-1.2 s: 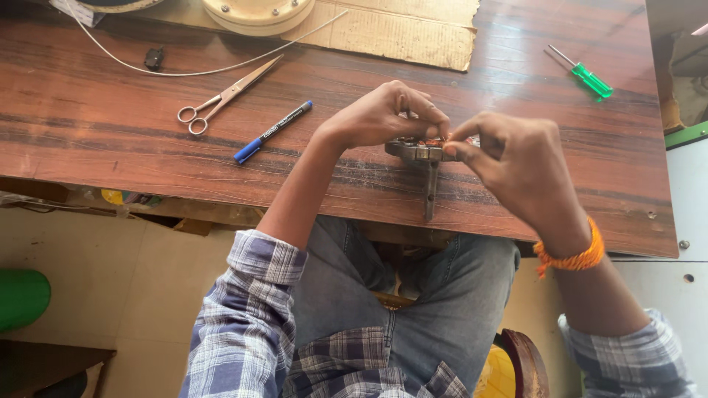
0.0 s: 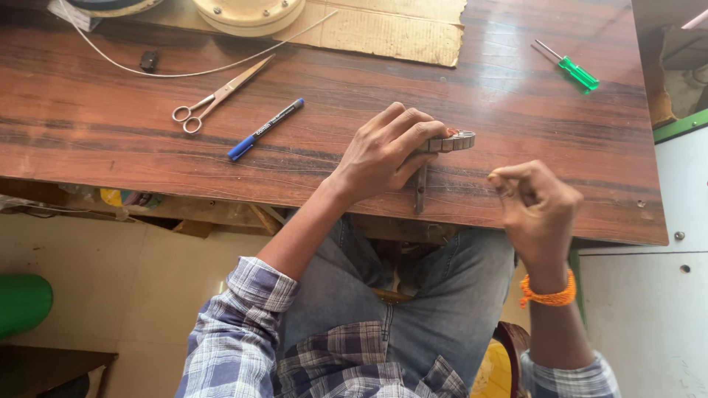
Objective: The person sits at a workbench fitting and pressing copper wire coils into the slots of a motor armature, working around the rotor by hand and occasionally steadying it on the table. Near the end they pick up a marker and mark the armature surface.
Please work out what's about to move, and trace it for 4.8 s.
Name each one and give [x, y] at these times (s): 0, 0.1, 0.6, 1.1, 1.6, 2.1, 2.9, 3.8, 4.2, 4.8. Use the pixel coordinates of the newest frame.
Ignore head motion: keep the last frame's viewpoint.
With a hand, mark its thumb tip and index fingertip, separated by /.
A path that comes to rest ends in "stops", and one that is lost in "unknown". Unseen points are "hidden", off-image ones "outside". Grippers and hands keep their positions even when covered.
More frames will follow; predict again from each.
left hand: [435, 158]/[444, 126] [431, 159]/[442, 127] [439, 159]/[450, 128] [433, 157]/[444, 131] [435, 158]/[447, 129] [436, 158]/[448, 128] [438, 157]/[446, 127] [428, 108]/[407, 67] [434, 127]/[442, 128] [450, 118]/[431, 133]
right hand: [492, 173]/[497, 174] [498, 168]/[508, 171] [476, 123]/[488, 131] [473, 145]/[482, 143] [487, 132]/[501, 134] [494, 108]/[507, 115] [495, 107]/[508, 110] [431, 91]/[443, 82] [450, 107]/[455, 101] [432, 176]/[430, 171]

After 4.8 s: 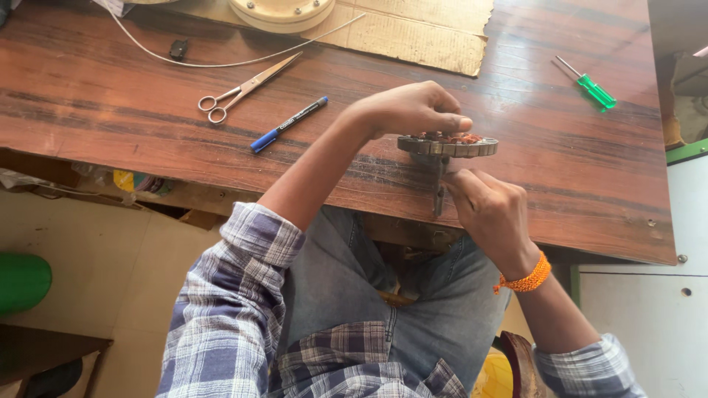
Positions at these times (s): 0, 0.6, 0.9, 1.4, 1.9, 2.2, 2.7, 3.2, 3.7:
blue-capped marker pen: [289, 124] [289, 124] [289, 124] [286, 127] [397, 284] [432, 298] [437, 295] [436, 321] [373, 291]
left hand: [469, 126]/[448, 140] [478, 127]/[456, 127] [296, 103]/[290, 103] [278, 142]/[266, 131] [391, 287]/[388, 276] [409, 295]/[420, 293] [406, 293]/[420, 279] [409, 325]/[394, 323] [382, 298]/[374, 291]
right hand: [448, 181]/[447, 176] [451, 197]/[449, 194] [461, 209]/[460, 205] [400, 307]/[400, 301] [403, 268]/[382, 254] [427, 288]/[400, 273] [424, 279]/[407, 274] [411, 309]/[409, 312] [538, 327]/[538, 307]

